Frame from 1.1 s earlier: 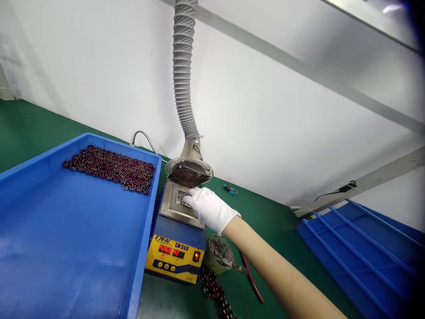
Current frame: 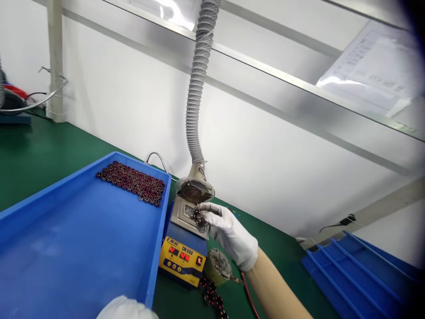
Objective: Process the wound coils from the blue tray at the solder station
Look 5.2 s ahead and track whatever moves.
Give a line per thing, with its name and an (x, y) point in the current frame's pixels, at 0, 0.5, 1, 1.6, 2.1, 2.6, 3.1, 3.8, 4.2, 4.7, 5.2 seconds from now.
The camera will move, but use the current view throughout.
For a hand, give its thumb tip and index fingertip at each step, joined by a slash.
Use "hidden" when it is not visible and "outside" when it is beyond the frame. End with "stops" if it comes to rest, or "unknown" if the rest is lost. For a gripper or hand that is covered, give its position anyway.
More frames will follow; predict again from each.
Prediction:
black coil with red copper windings: (199, 216) (123, 204) hidden hidden hidden hidden hidden hidden hidden hidden hidden
black coil with red copper windings: hidden hidden hidden hidden (244, 280) (248, 296) (228, 265) (227, 269) (227, 271) (229, 274) (219, 273)
right hand: (201, 213)/(198, 208) (124, 205)/(124, 204) (153, 216)/(149, 207) outside (274, 291)/(247, 259) (258, 292)/(256, 290) (225, 270)/(212, 246) (225, 271)/(208, 254) (214, 264)/(202, 252) (245, 274)/(222, 258) (217, 252)/(206, 257)

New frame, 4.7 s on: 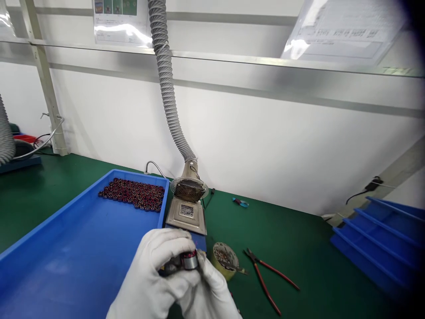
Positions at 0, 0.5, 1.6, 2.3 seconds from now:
black coil with red copper windings: (189, 260) (186, 262) (182, 262) (180, 267)
left hand: (186, 271)/(194, 250) (169, 264)/(176, 249) (171, 242)/(173, 240) (176, 255)/(178, 237)
right hand: (200, 257)/(186, 247) (190, 244)/(183, 250) (185, 272)/(185, 270) (179, 276)/(186, 277)

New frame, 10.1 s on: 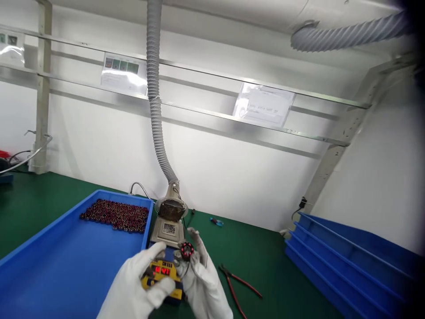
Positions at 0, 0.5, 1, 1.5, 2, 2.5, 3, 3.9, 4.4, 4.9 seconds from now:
black coil with red copper windings: (187, 251) (178, 254) (178, 258) (177, 253) (173, 258) (172, 255) (171, 257) stops
left hand: (161, 278)/(161, 247) (180, 258)/(177, 244) (179, 259)/(180, 249) (173, 256)/(177, 243) (154, 241)/(158, 239) (169, 256)/(174, 252) (160, 257)/(171, 254) (163, 259)/(170, 258) (160, 257)/(163, 259) (154, 245)/(158, 243)
right hand: (194, 252)/(194, 235) (174, 260)/(176, 248) (186, 252)/(183, 258) (174, 255)/(171, 246) (179, 248)/(176, 248) (172, 257)/(168, 248) (175, 249)/(174, 247) (174, 246)/(171, 248) (170, 247)/(167, 251) (169, 259)/(175, 257)

